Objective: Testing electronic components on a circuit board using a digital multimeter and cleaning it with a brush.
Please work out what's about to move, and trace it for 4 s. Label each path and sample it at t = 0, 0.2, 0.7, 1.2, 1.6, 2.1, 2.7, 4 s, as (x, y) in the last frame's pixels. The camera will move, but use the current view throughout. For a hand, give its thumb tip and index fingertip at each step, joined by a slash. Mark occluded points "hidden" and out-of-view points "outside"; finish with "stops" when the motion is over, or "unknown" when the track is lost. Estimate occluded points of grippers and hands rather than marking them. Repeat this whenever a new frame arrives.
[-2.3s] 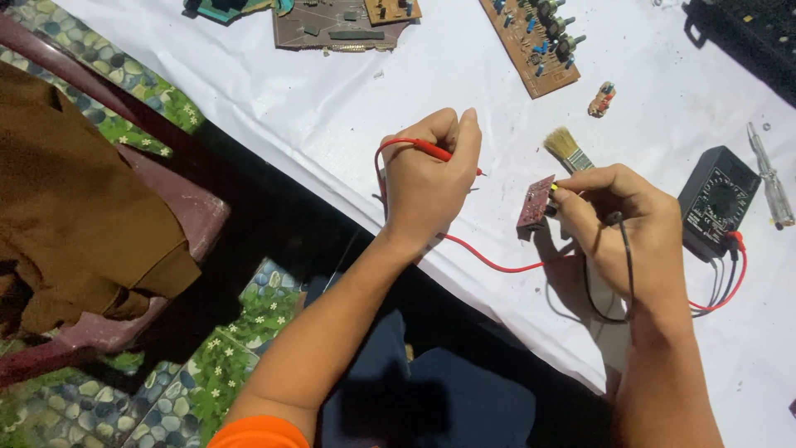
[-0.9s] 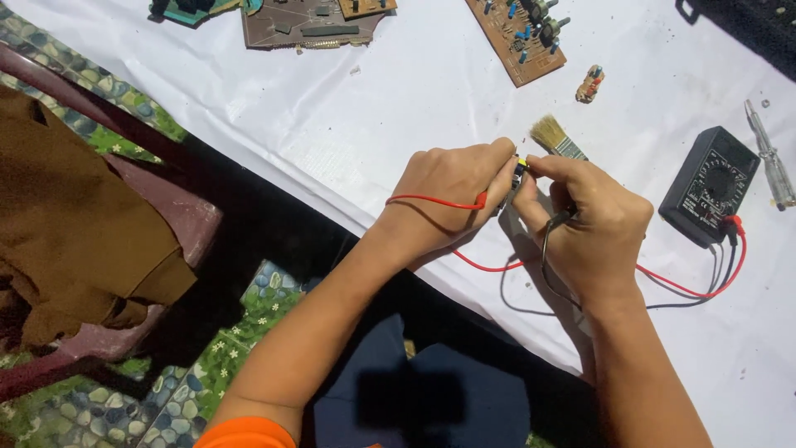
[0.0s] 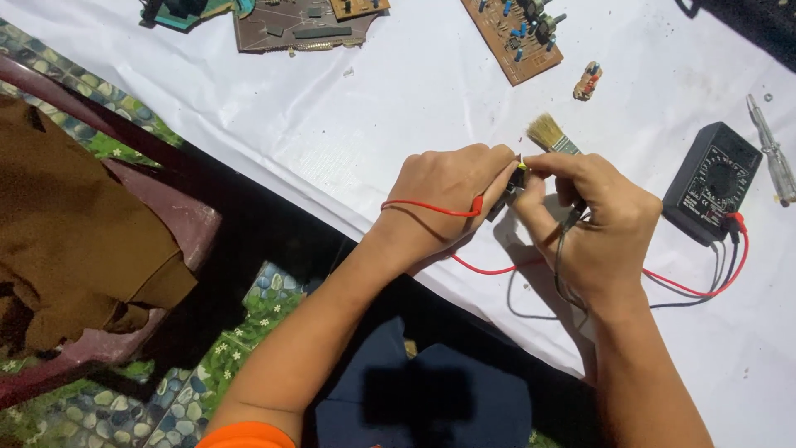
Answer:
red multimeter probe: (476, 205) (478, 210) (475, 212) (476, 203) (475, 203) (473, 207) (427, 151) (476, 171)
black multimeter probe: (573, 217) (569, 213) (582, 216) (597, 210) (581, 211) (574, 213) (656, 198) (611, 220)
left hand: (510, 171)/(498, 176) (509, 172)/(491, 184) (513, 175)/(494, 184) (516, 175)/(498, 184) (513, 174)/(492, 181) (514, 176)/(494, 182) (473, 105)/(461, 158) (555, 150)/(525, 168)
right hand: (535, 177)/(529, 165) (527, 177)/(529, 170) (533, 188)/(532, 169) (535, 193)/(535, 192) (524, 190)/(534, 190) (525, 191)/(535, 191) (658, 139)/(581, 167) (565, 205)/(583, 209)

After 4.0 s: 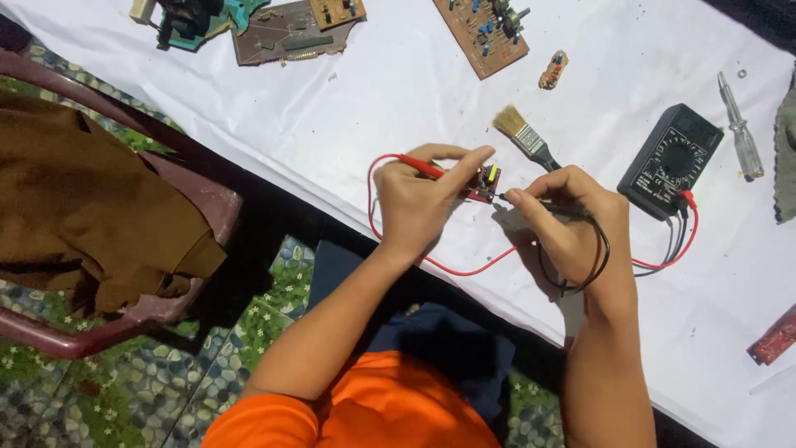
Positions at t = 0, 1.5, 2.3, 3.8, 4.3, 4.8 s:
red multimeter probe: (429, 169) (449, 168) stops
black multimeter probe: (547, 205) (534, 202) (536, 207) (543, 178) stops
left hand: (490, 151)/(470, 165) (486, 147)/(453, 184) stops
right hand: (509, 193)/(527, 196) (535, 182)/(528, 195) (537, 187)/(529, 201) (536, 152)/(526, 176) stops

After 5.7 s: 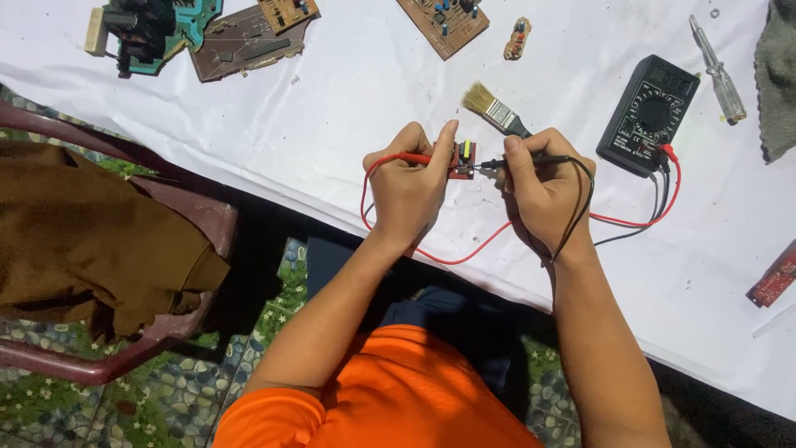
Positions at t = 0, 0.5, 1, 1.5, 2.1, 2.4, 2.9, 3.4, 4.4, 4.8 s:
black multimeter probe: (522, 161) (510, 161) (509, 158) (508, 157) (505, 158) (508, 158) (509, 157) (511, 161) (510, 164) (516, 161)
left hand: (449, 128)/(433, 172) (449, 128)/(432, 172) (448, 127)/(432, 171) (451, 124)/(438, 163) (449, 127)/(435, 166) (449, 128)/(434, 169) (447, 128)/(434, 169) (451, 132)/(435, 173) (464, 137)/(445, 172) (473, 138)/(451, 172)
right hand: (509, 137)/(506, 162) (496, 136)/(497, 158) (493, 132)/(494, 155) (492, 132)/(492, 151) (491, 133)/(490, 152) (495, 132)/(493, 153) (498, 133)/(494, 154) (508, 133)/(502, 157) (503, 137)/(502, 160) (514, 133)/(508, 157)

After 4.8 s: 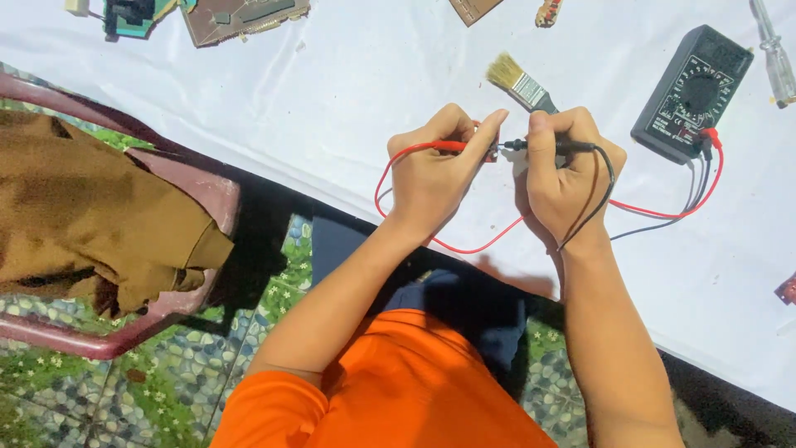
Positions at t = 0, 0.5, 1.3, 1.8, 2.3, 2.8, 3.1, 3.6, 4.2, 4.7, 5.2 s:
red multimeter probe: (453, 146) (456, 145) (401, 147) (400, 144) (398, 144) (393, 135) (411, 116) (419, 111) stops
black multimeter probe: (547, 146) (548, 144) (533, 144) (529, 148) (529, 143) (533, 139) (533, 138) (554, 126) (534, 103) (525, 99) (525, 101)
left hand: (503, 119)/(476, 156) (503, 122)/(477, 158) (430, 109)/(421, 152) (432, 112)/(422, 148) (432, 113)/(424, 142) (431, 98)/(412, 149) (453, 84)/(426, 135) (456, 80)/(428, 133) (449, 79)/(428, 126) stops
right hand: (548, 114)/(538, 140) (547, 112)/(536, 137) (524, 122)/(518, 139) (509, 129)/(511, 141) (517, 123)/(518, 138) (524, 124)/(527, 135) (526, 123)/(527, 133) (571, 105)/(565, 127) (532, 79)/(533, 101) (517, 74)/(523, 102) (514, 78)/(520, 100)

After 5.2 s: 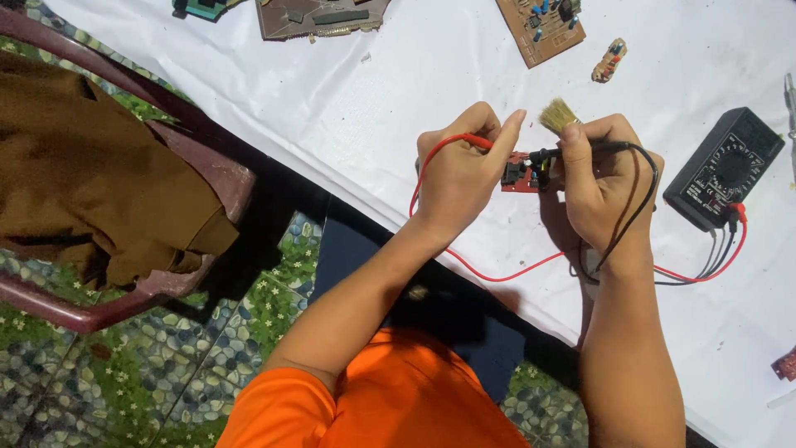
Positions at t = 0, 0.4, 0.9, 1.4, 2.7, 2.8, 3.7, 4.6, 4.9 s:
red multimeter probe: (483, 142) (483, 141) (483, 144) (495, 155) (486, 153) stops
black multimeter probe: (580, 149) (579, 150) (585, 153) (587, 166) (592, 165) (591, 165) stops
left hand: (517, 116)/(486, 156) (520, 117)/(492, 154) (522, 119)/(496, 158) (535, 128)/(498, 175) (526, 130)/(496, 173) stops
right hand: (574, 126)/(573, 148) (574, 125)/(572, 147) (572, 128)/(571, 151) (570, 136)/(572, 158) stops

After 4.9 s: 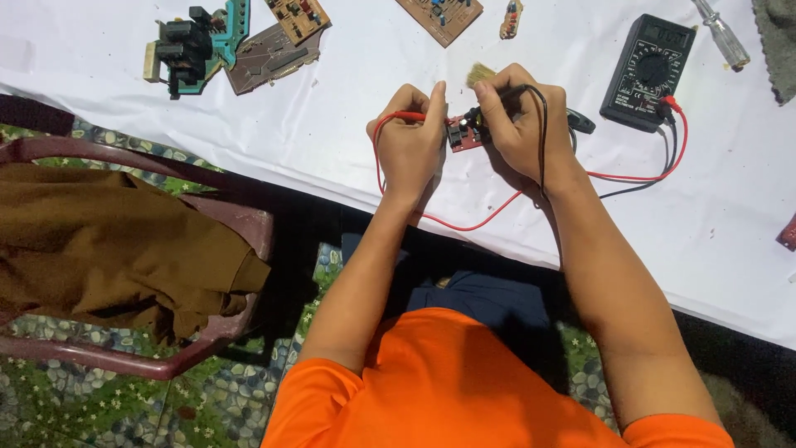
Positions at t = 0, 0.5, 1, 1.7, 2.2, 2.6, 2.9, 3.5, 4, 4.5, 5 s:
small red circuit board: (465, 132) (465, 132) (465, 132) (465, 132) (465, 132) (465, 132) (465, 132) (482, 129) stops
red multimeter probe: (414, 116) (415, 117) (416, 116) (434, 115) (433, 113) (434, 114) (438, 123) (449, 125) (446, 132) stops
black multimeter probe: (501, 100) (517, 91) (531, 88) (529, 89) (527, 89) (527, 92) (538, 92) (526, 112) (523, 122) (517, 128) (517, 126)
left hand: (438, 86)/(426, 129) (439, 87)/(424, 129) (440, 86)/(427, 128) (464, 80)/(448, 122) (462, 81)/(448, 121) (460, 82)/(441, 126) (469, 90)/(453, 132) (480, 98)/(459, 137) (470, 103)/(450, 143) stops
right hand: (481, 85)/(490, 104) (505, 75)/(512, 97) (519, 68)/(527, 92) (515, 69)/(525, 99) (513, 70)/(524, 98) (512, 71)/(523, 99) (523, 73)/(534, 99) (508, 96)/(519, 117) (499, 110)/(507, 123) (493, 117)/(505, 127) (492, 115)/(504, 127)

